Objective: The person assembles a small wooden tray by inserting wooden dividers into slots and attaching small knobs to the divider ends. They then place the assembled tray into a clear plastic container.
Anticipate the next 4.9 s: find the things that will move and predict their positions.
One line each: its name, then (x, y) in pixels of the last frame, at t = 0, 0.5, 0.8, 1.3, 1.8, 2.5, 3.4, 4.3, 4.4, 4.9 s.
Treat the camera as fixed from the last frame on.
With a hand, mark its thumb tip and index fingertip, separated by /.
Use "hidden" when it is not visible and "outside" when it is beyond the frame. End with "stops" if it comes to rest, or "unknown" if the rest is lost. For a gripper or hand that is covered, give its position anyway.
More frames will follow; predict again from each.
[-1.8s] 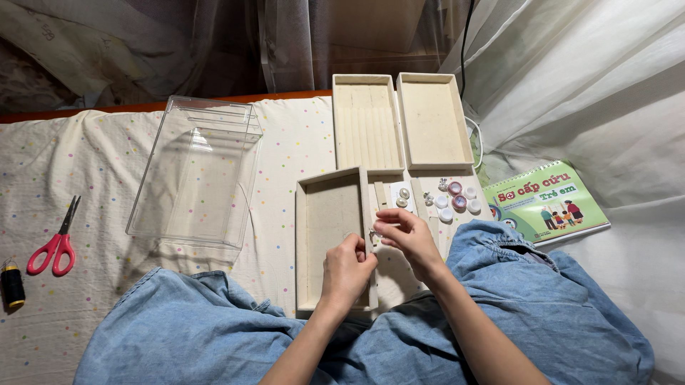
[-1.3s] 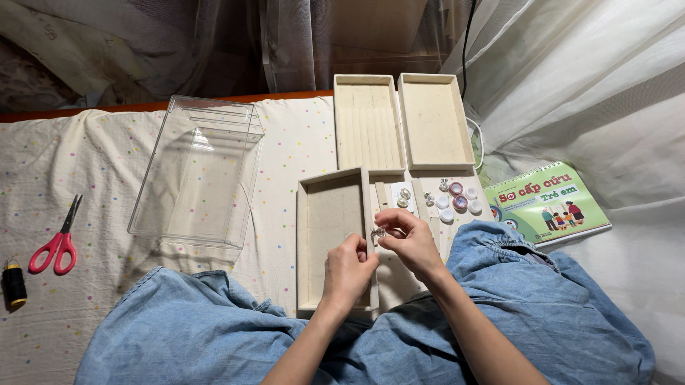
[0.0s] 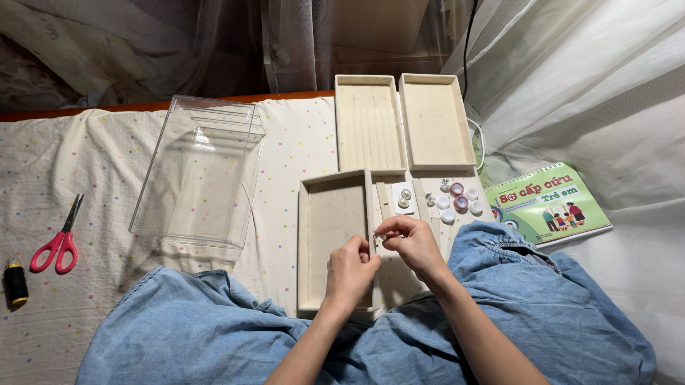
plain beige tray: (336, 244) (336, 244) (332, 242) (326, 238) (329, 238) (323, 233) (317, 195) (287, 138) stops
small crystal knob: (380, 237) (382, 232) (395, 230) (405, 246) (427, 208) hidden (402, 226) stops
left hand: (377, 257)/(368, 253) (376, 256)/(367, 252) (372, 254)/(365, 251) (361, 252)/(353, 252) (364, 252)/(356, 251) (349, 246)/(346, 246) (310, 245)/(288, 233) (284, 183)/(256, 188) (284, 183)/(255, 187) (313, 202)/(292, 205)
right hand: (385, 242)/(378, 232) (381, 237)/(380, 227) (392, 241)/(391, 229) (400, 259)/(405, 247) (422, 210)/(430, 200) (402, 217)/(407, 206) (353, 240)/(345, 237) (320, 174)/(325, 159) (319, 175)/(325, 159) (344, 182)/(349, 163)

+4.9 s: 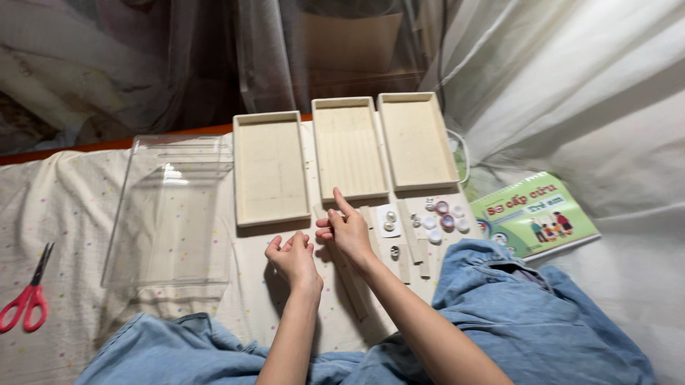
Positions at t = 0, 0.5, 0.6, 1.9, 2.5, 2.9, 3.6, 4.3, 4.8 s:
plain beige tray: (417, 141) (417, 141) (417, 141) (432, 132) (425, 165) (361, 218) (323, 277) (350, 272) (346, 274)
left hand: (301, 234)/(280, 237) (390, 202)/(384, 197) (397, 198)/(391, 193) (438, 178)/(431, 169) (422, 206)/(410, 204) (356, 234)/(353, 237) (327, 278)/(335, 278) (352, 262)/(357, 259) (349, 276)/(349, 270)
right hand: (332, 211)/(337, 190) (454, 186)/(459, 167) (464, 185)/(469, 168) (463, 164)/(465, 164) (465, 200)/(469, 194) (395, 269)/(404, 257) (346, 362)/(354, 344) (427, 236)/(427, 229) (435, 208)/(439, 192)

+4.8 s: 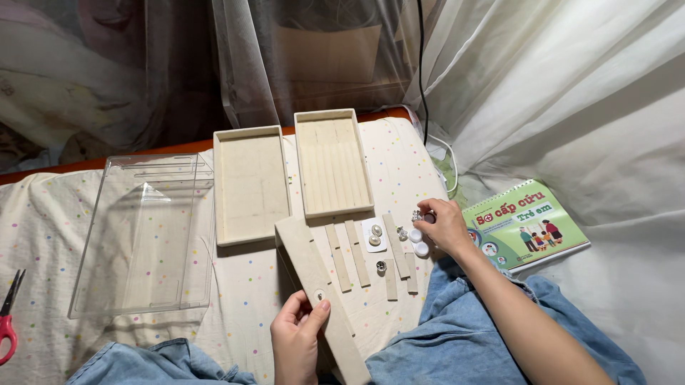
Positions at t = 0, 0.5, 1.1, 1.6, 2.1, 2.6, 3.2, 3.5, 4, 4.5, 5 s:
plain beige tray: (320, 299) (321, 297) (323, 300) (329, 296) (332, 295) stops
small crystal knob: (417, 216) (417, 215) (368, 254) (345, 300) (348, 298) (354, 291) stops
left hand: (324, 302)/(324, 295) (328, 301)/(299, 270) (333, 303)/(306, 272) (349, 295)/(344, 287) (356, 293)/(351, 286) (365, 299)/(359, 284) (364, 299)/(358, 286) (366, 300)/(361, 288) (365, 299)/(359, 288) (365, 299)/(359, 288) (360, 300)/(354, 285)
right hand: (417, 224)/(420, 207) (412, 221)/(415, 209) (373, 256)/(364, 242) (358, 290)/(347, 275) (358, 289)/(349, 275) (360, 284)/(359, 270) (361, 294)/(355, 269) (356, 286)/(364, 275) (362, 286)/(355, 268) (361, 290)/(353, 269) (359, 294)/(351, 257)

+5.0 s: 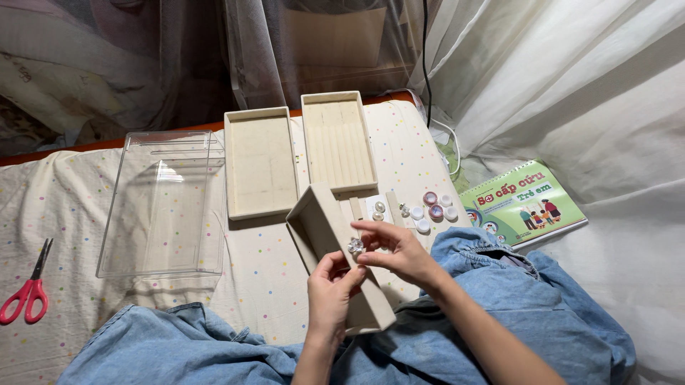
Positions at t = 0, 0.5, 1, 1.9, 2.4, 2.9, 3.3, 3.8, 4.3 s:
plain beige tray: (338, 259) (347, 251) stops
small crystal knob: (355, 246) (373, 233) (366, 236) (370, 235) (366, 235) stops
left hand: (361, 266)/(355, 253) (382, 257)/(373, 232) (379, 238)/(365, 228) (381, 239)/(371, 223) (378, 239)/(367, 222) (377, 241)/(364, 223) (375, 238)/(368, 223) (375, 239)/(365, 227) (375, 236)/(363, 226)
right hand: (361, 260)/(353, 226) (371, 243)/(367, 231) (376, 248)/(371, 238) stops

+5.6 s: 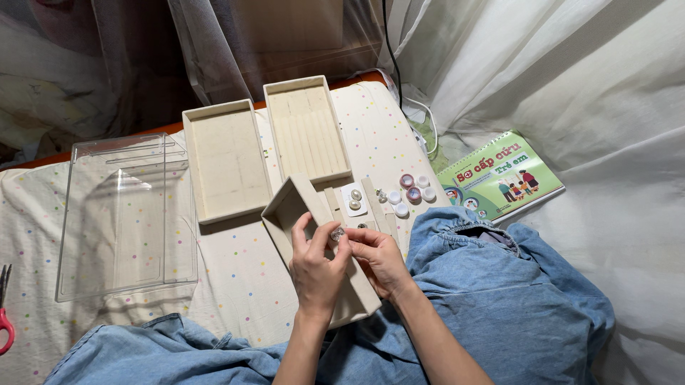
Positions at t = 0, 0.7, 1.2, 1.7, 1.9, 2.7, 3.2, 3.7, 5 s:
plain beige tray: (320, 252) (320, 253) (323, 237) (323, 229) (326, 227) (278, 229) (220, 208) (214, 210) (175, 221)
small crystal knob: (337, 233) (345, 231) (371, 217) (357, 216) (352, 215) (329, 213) (272, 196) (267, 197) (232, 206)
left hand: (343, 236)/(334, 224) (307, 263)/(299, 252) (283, 284)/(275, 269) (303, 290)/(272, 263) (307, 290)/(276, 263) (238, 293)/(242, 282) (190, 274)/(205, 261) (181, 275)/(196, 263) (199, 283)/(217, 267)
right hand: (349, 242)/(342, 233) (340, 260)/(350, 234) (360, 240)/(355, 229) (357, 236)/(343, 242) (357, 236)/(345, 240) (322, 239)/(315, 229) (261, 215)/(261, 209) (252, 217)/(254, 211) (214, 229)/(217, 220)

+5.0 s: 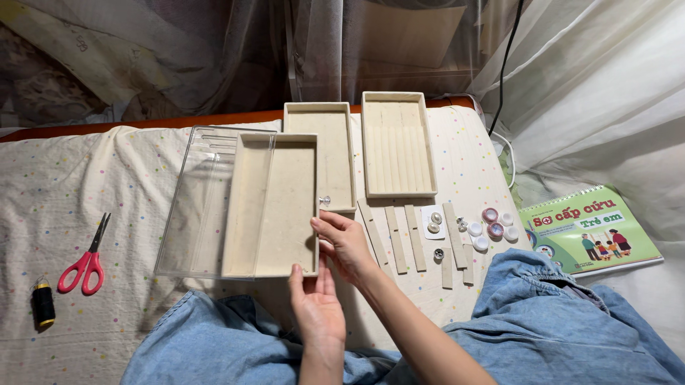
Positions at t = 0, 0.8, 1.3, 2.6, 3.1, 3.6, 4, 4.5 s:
plain beige tray: (272, 205) (217, 206) (222, 200) stops
beige tray with ring slots: (398, 144) (398, 144) (398, 144) (409, 135) (382, 168) (341, 249) (342, 252) (354, 260)
small crystal knob: (325, 201) (273, 209) (276, 199) stops
left hand: (291, 269)/(304, 257) (256, 270)/(262, 255) (301, 252)/(302, 240) (379, 186)/(373, 169) (358, 237)/(345, 216) (313, 307)/(302, 292) (322, 304)/(312, 283) (370, 293)/(366, 269)
right hand: (315, 221)/(313, 212) (272, 228)/(267, 215) (315, 224)/(306, 213) (438, 174)/(437, 156) (425, 212)/(420, 192) (385, 281)/(385, 265) (381, 287)/(384, 273) (410, 271)/(408, 265)

